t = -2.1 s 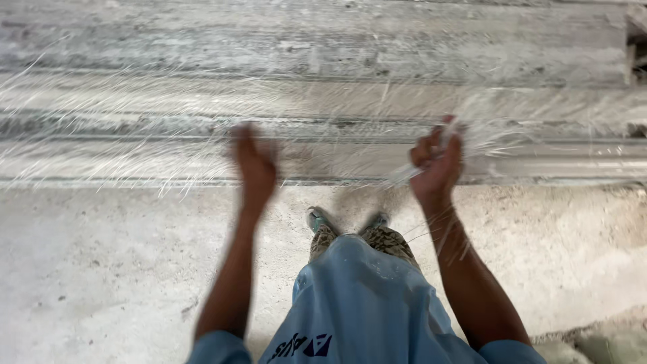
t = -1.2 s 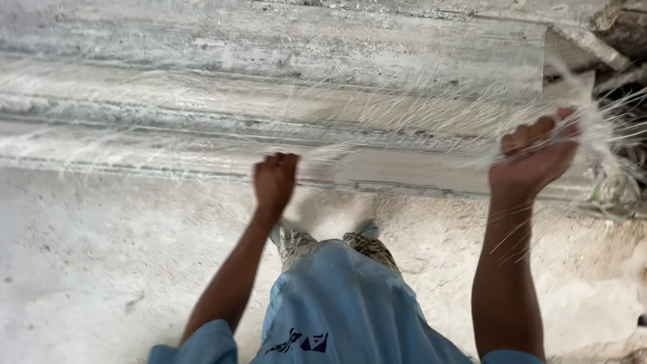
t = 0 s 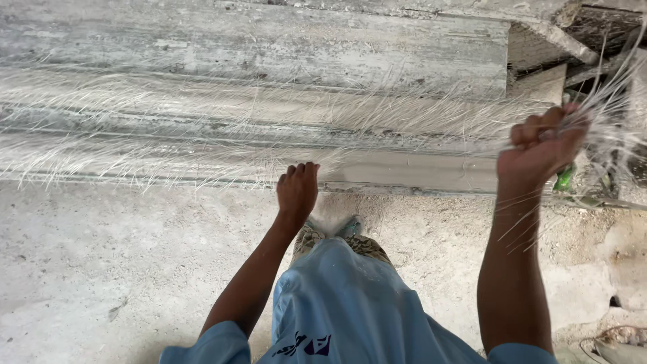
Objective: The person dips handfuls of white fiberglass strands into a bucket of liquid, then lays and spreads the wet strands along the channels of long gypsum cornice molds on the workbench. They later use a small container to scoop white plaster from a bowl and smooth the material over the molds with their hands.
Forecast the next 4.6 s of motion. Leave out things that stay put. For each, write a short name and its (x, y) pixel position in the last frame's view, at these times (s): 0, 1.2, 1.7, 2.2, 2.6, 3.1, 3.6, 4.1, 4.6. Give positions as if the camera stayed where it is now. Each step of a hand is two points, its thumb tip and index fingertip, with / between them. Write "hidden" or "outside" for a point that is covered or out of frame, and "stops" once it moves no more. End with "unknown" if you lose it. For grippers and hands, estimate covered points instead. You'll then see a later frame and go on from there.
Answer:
first bunch of white fiberglass strands: (578, 123) (478, 173) outside hidden hidden hidden hidden hidden hidden
left hand: (317, 167)/(313, 169) (446, 200)/(449, 184) (427, 176)/(416, 156) (350, 169)/(355, 153) (228, 192)/(208, 170) (22, 279)/(0, 274) outside outside outside
right hand: (581, 114)/(557, 114) (486, 163)/(464, 169) outside/(634, 133) (524, 110)/(503, 118) (325, 53)/(316, 74) outside outside outside outside

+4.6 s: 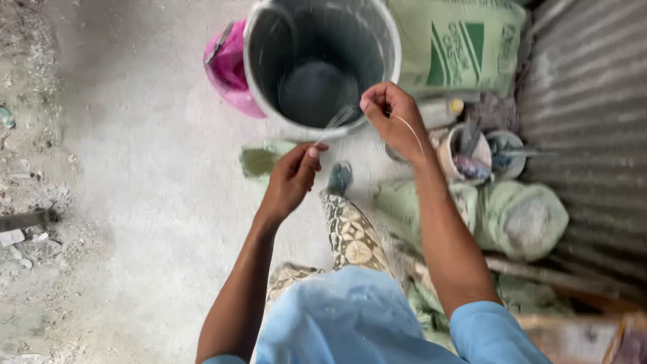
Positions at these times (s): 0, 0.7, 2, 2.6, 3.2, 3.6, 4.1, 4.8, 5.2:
second bunch of white fiberglass strands: hidden hidden (377, 59) outside outside outside outside outside outside
left hand: (314, 152)/(325, 151) (320, 104)/(299, 101) (396, 52)/(416, 32) outside outside outside outside outside outside
right hand: (360, 106)/(363, 101) (371, 125)/(368, 116) (365, 86)/(377, 57) outside outside outside outside outside outside

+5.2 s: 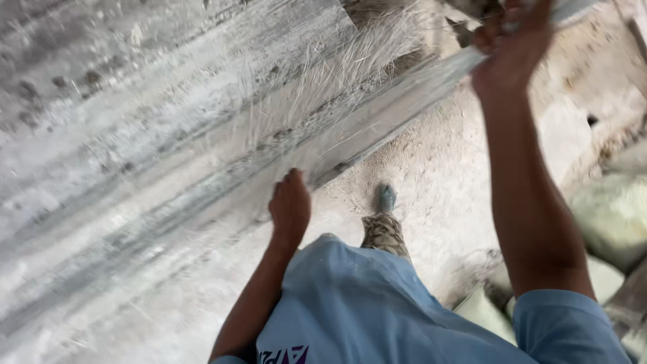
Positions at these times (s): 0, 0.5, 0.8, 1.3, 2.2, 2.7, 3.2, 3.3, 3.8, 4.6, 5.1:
second bunch of white fiberglass strands: (526, 25) outside (500, 20) outside (513, 34) outside (488, 33) (520, 3) (465, 0) (317, 44) (183, 179)
left hand: (300, 176)/(290, 169) (355, 152)/(354, 149) (376, 140)/(361, 130) (374, 126)/(353, 123) (460, 85)/(457, 83) (400, 108)/(393, 115) (432, 96)/(427, 94) (404, 108)/(404, 109) (320, 140)/(313, 145) (210, 223)/(212, 222) (139, 275)/(148, 268)
right hand: outside/(510, 19) outside (510, 11)/(471, 6) outside (517, 22)/(496, 15) outside (509, 21)/(477, 7) outside outside (324, 17)/(302, 13) (194, 132)/(177, 120)

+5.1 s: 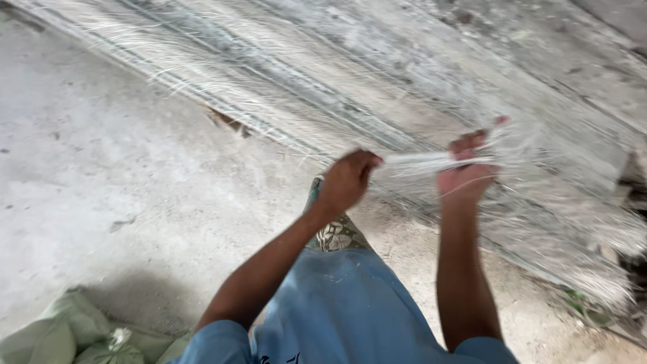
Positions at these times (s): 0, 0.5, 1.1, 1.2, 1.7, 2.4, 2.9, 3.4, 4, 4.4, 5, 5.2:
second bunch of white fiberglass strands: (475, 158) (412, 61) outside outside outside outside outside outside hidden hidden hidden hidden
left hand: (376, 162)/(378, 163) (227, 81)/(230, 77) outside outside outside outside outside outside outside outside outside outside
right hand: (511, 144)/(504, 123) (422, 39)/(419, 28) outside outside outside outside outside outside outside outside outside outside

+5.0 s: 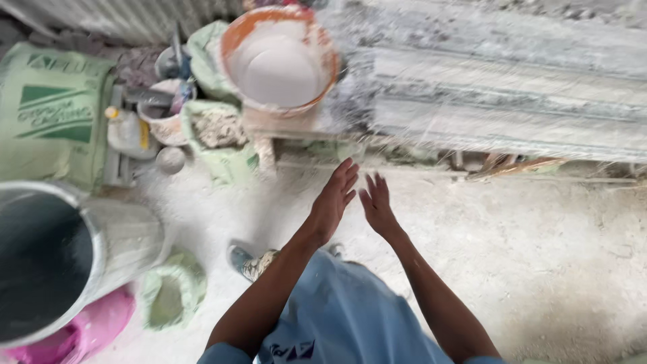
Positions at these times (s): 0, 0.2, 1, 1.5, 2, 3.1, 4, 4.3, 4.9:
small white scoop container with black handle: (340, 67) (340, 67) (340, 44) (384, 3) (375, 32) (331, 10) (276, 79) (283, 88) (332, 19)
left hand: (340, 170)/(349, 158) (362, 130)/(362, 126) (332, 61)/(319, 51) (364, 37)/(356, 11) (358, 55)/(352, 34) (314, 37)/(303, 14) (278, 94)/(274, 74) (268, 86)/(263, 83) (313, 37)/(305, 27)
right hand: (355, 187)/(362, 163) (412, 176)/(414, 160) (448, 129)/(440, 124) (387, 61)/(377, 65) (397, 62)/(397, 38) (390, 61)/(391, 67) (376, 82)/(369, 72) (381, 85)/(373, 78) (418, 91)/(412, 84)

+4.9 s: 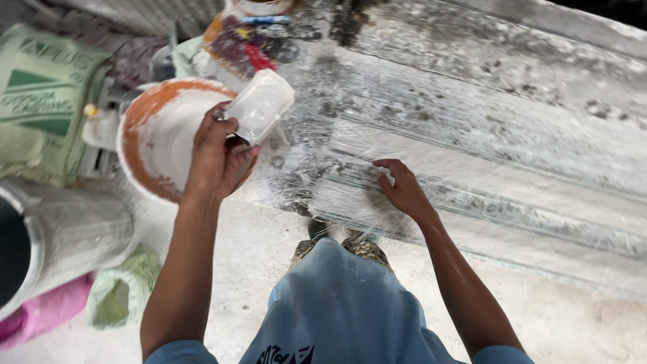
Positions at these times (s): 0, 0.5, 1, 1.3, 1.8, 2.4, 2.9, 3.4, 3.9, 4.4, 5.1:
small white scoop container with black handle: (258, 107) (343, 129) (338, 129) (361, 136) (454, 158) (618, 204) outside outside outside outside outside
left hand: (232, 123)/(234, 105) (328, 123)/(327, 116) (332, 121)/(328, 113) (357, 129)/(352, 118) (456, 152)/(449, 139) (628, 198)/(616, 183) outside outside outside outside outside
right hand: (379, 175)/(377, 164) (429, 207)/(427, 198) (436, 214)/(433, 205) (445, 220)/(442, 211) (518, 263)/(516, 253) outside outside outside outside outside outside

